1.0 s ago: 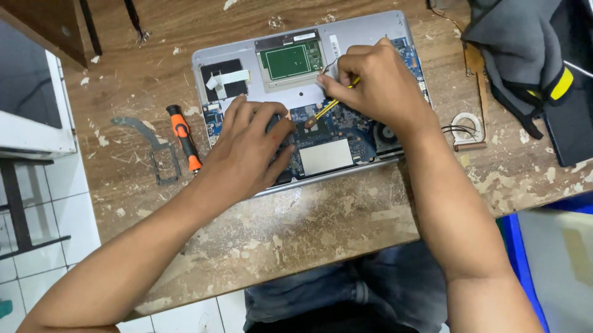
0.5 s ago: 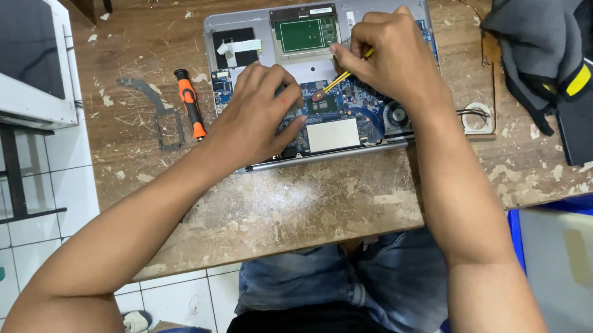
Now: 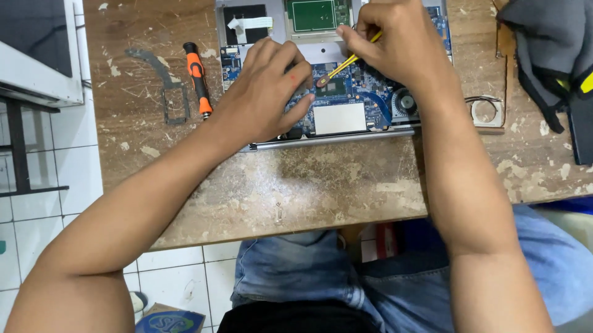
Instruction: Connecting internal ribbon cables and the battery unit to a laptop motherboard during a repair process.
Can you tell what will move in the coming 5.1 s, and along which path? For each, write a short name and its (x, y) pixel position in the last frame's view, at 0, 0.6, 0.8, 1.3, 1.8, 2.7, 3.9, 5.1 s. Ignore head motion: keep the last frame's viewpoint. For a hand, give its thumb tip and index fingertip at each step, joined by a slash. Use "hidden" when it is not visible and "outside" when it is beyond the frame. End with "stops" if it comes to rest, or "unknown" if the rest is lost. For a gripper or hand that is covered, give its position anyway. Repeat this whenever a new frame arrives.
thin yellow hand tool: (347, 63) (345, 66) (345, 64) (342, 65) (339, 64) (348, 66) (328, 84) (347, 78)
left hand: (313, 97)/(304, 81) (317, 98)/(313, 70) (312, 97)/(312, 76) (311, 99)/(310, 78) (316, 100)/(317, 68) (309, 97)/(314, 76) (309, 99)/(314, 67) (311, 98)/(315, 66)
right hand: (340, 30)/(368, 44) (334, 46)/(374, 52) (334, 45)/(364, 53) (331, 68)/(360, 62) (333, 65)/(362, 57) (350, 62)/(367, 65) (335, 82)/(343, 79) (351, 79)/(358, 74)

